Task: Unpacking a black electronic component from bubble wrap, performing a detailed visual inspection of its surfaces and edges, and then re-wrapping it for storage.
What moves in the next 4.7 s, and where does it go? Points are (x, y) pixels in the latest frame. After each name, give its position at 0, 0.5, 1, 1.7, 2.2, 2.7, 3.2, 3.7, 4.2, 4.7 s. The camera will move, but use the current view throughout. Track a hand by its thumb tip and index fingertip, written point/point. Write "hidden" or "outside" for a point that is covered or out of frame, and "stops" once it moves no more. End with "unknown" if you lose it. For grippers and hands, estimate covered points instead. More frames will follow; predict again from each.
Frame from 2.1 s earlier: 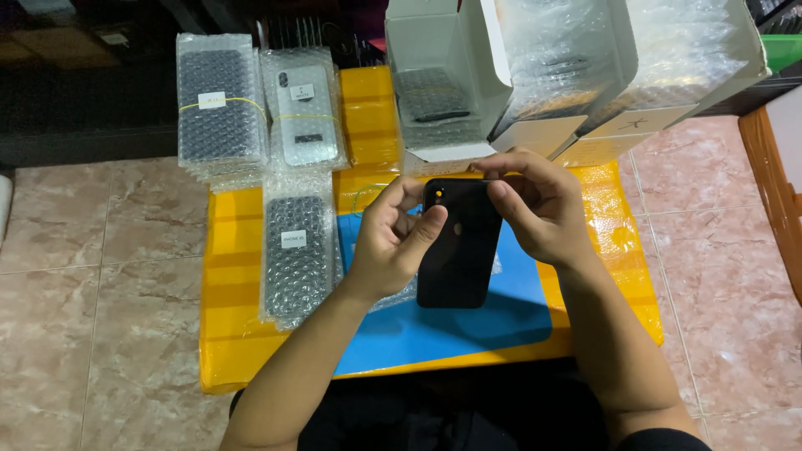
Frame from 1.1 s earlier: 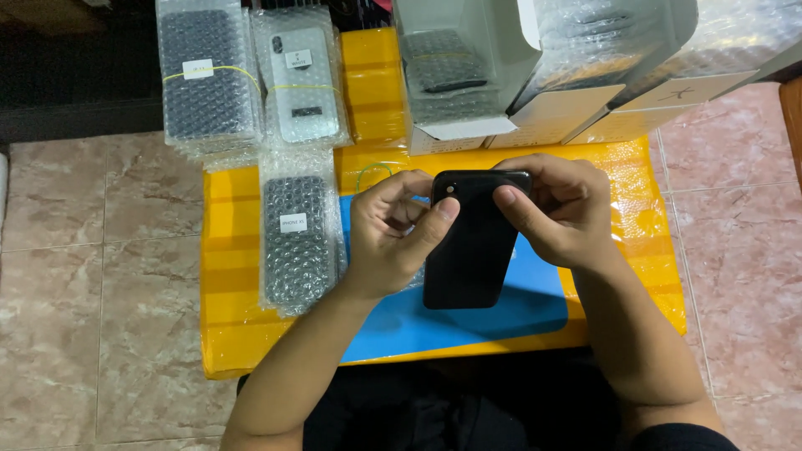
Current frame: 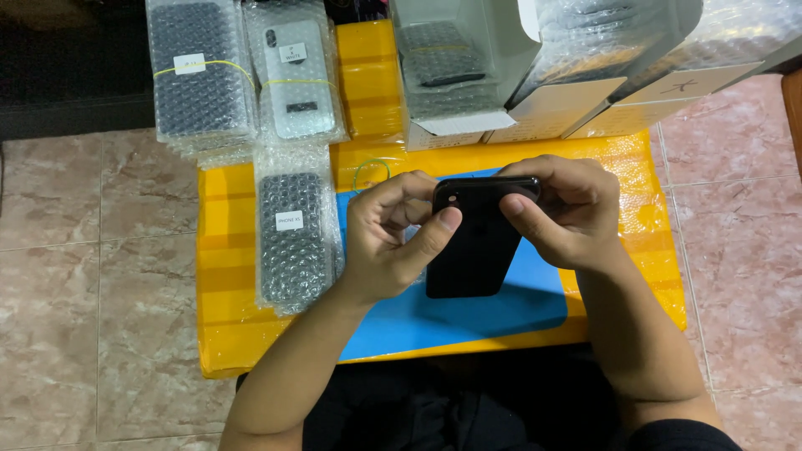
black phone back housing: (475, 238) (484, 252) (477, 251) (479, 251) (523, 250) (502, 266) (455, 239) (465, 244) stops
left hand: (454, 213)/(455, 205) (490, 264)/(471, 222) (499, 282)/(474, 235) (502, 286)/(476, 234) (485, 304)/(451, 221) (469, 237)/(467, 215) (444, 210)/(431, 192) (450, 219)/(441, 199) (454, 220)/(442, 200) (434, 218)/(441, 196)
right hand: (509, 194)/(500, 181) (509, 190)/(489, 165) (491, 230)/(490, 172) (493, 231)/(488, 174) (544, 263)/(487, 189) (526, 236)/(440, 227) (460, 235)/(484, 250) (473, 220)/(475, 220) stops

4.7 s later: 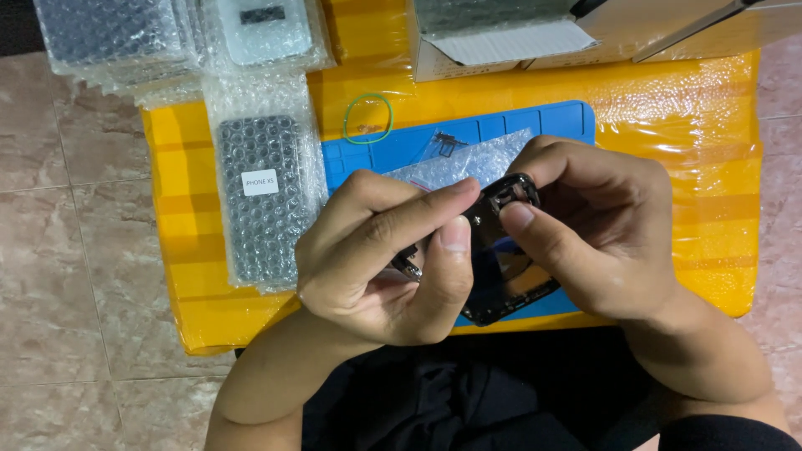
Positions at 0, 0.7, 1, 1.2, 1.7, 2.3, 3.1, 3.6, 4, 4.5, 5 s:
black phone back housing: (486, 254) (482, 256) (484, 258) (480, 257) (474, 261) (469, 262) (468, 265) (469, 263) (474, 264) (475, 267) (481, 270)
left hand: (451, 220)/(465, 187) (452, 219)/(463, 184) (449, 216)/(460, 176) (441, 215)/(452, 179) (432, 214)/(442, 178) (426, 231)/(436, 196) (428, 234)/(438, 200) (428, 240)/(438, 206) (432, 241)/(442, 206) (436, 241)/(447, 207) (443, 240)/(458, 211)
right hand: (508, 207)/(509, 212) (506, 201)/(511, 209) (507, 199)/(509, 209) (523, 204)/(510, 205) (533, 217)/(507, 207) (500, 242)/(494, 218) (493, 242)/(495, 225) (500, 235)/(499, 219) (505, 235)/(506, 223) (505, 229)/(507, 227) (508, 227)/(519, 231)

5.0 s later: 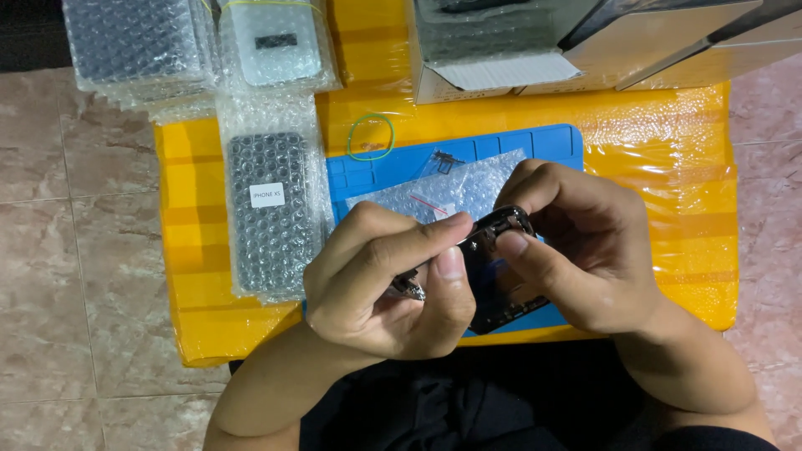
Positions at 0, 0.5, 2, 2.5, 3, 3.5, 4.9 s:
black phone back housing: (481, 274) (482, 271) (481, 271) (477, 270) (480, 270) (482, 270) (497, 277)
left hand: (446, 245)/(460, 219) (450, 240)/(462, 214) (449, 236)/(460, 212) (445, 237)/(457, 210) (443, 240)/(455, 214) (449, 247)/(460, 218) (476, 278)/(487, 249)
right hand: (505, 236)/(515, 240) (503, 231)/(515, 237) (504, 228)/(517, 237) (502, 231)/(511, 236) (501, 234)/(514, 239) (510, 240)/(507, 231) (519, 251)/(516, 250)

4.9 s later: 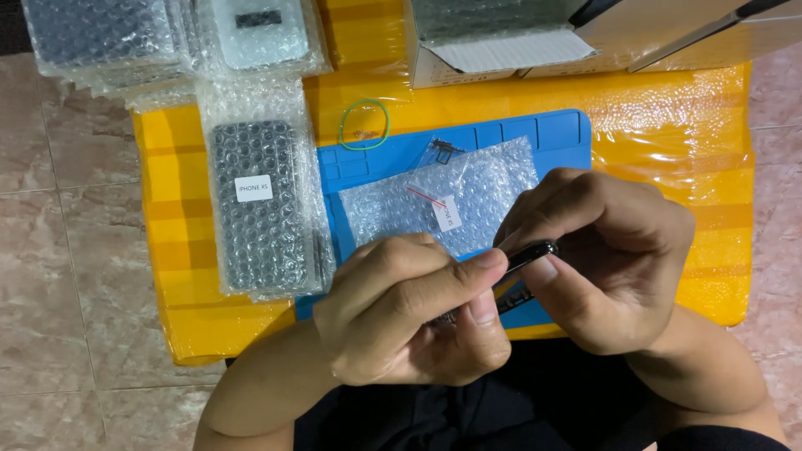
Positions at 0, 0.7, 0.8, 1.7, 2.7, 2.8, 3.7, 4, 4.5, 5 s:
black phone back housing: (501, 283) (504, 281) (508, 284) (502, 213) (446, 257) (445, 260) (443, 259) (442, 259) (445, 244) (486, 280)
left hand: (478, 285)/(490, 254) (485, 286)/(494, 251) (486, 285)/(497, 255) (443, 239)/(383, 147) (431, 217)/(487, 123) (442, 204)/(491, 131) (445, 178)/(500, 156) (447, 187)/(506, 159) (406, 232)/(501, 125) (424, 168)/(535, 263)
right hand: (526, 253)/(521, 251) (534, 256)/(524, 249) (536, 259)/(525, 253) (542, 212)/(560, 166) (438, 358)/(420, 289) (440, 364)/(418, 292) (427, 356)/(412, 299) (421, 359)/(408, 299) (434, 320)/(461, 241) (496, 274)/(521, 227)

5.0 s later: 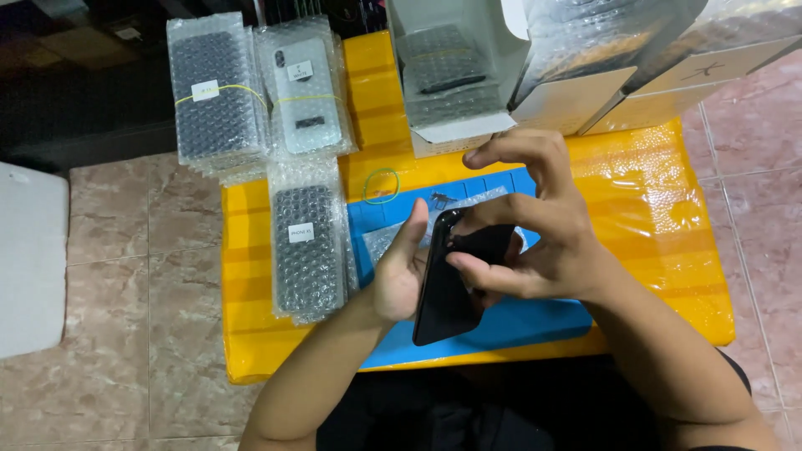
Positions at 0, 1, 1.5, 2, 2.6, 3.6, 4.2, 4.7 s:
black phone back housing: (456, 276) (459, 282) (456, 281) (459, 282) (459, 290) (470, 246) (504, 232) (501, 233)
left hand: (416, 206)/(499, 269) (426, 213)/(499, 263) (419, 212)/(498, 273) (414, 207)/(508, 253) (399, 216)/(498, 240) (432, 202)/(466, 195) (479, 238)/(460, 160) (475, 234)/(459, 161)
right hand: (451, 259)/(464, 228) (446, 253)/(461, 224) (446, 252)/(457, 225) (446, 251)/(454, 224) (451, 254)/(453, 226) (453, 220)/(465, 179) (481, 211)/(496, 174) (479, 206)/(502, 175)

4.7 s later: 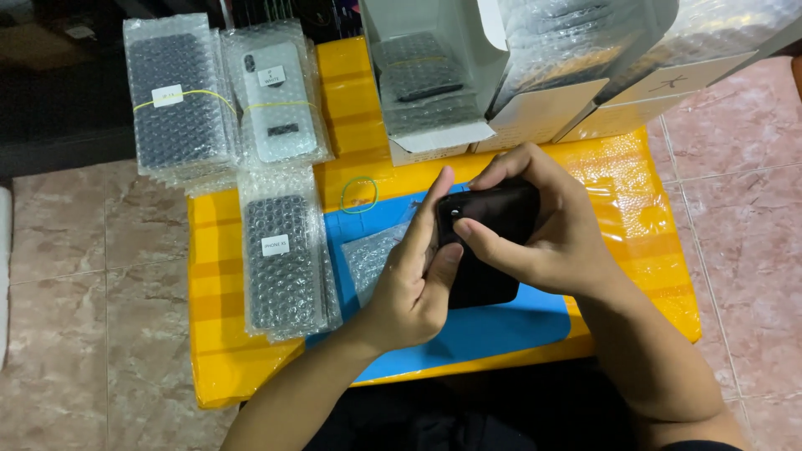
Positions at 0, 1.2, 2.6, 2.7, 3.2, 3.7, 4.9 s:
black phone back housing: (485, 247) (380, 187) (363, 211) (367, 215) (433, 281) (397, 259) (428, 274)
left hand: (460, 249)/(442, 175) (362, 207)/(324, 154) (292, 186)/(316, 128) (291, 177)/(330, 136) (414, 202)/(446, 206) (383, 192)/(400, 205) (380, 192)/(419, 209)
right hand: (463, 220)/(485, 189) (435, 267)/(422, 165) (420, 264)/(401, 173) (422, 266)/(401, 192) (427, 269)/(435, 152) (413, 332)/(382, 216) (433, 362)/(402, 260)

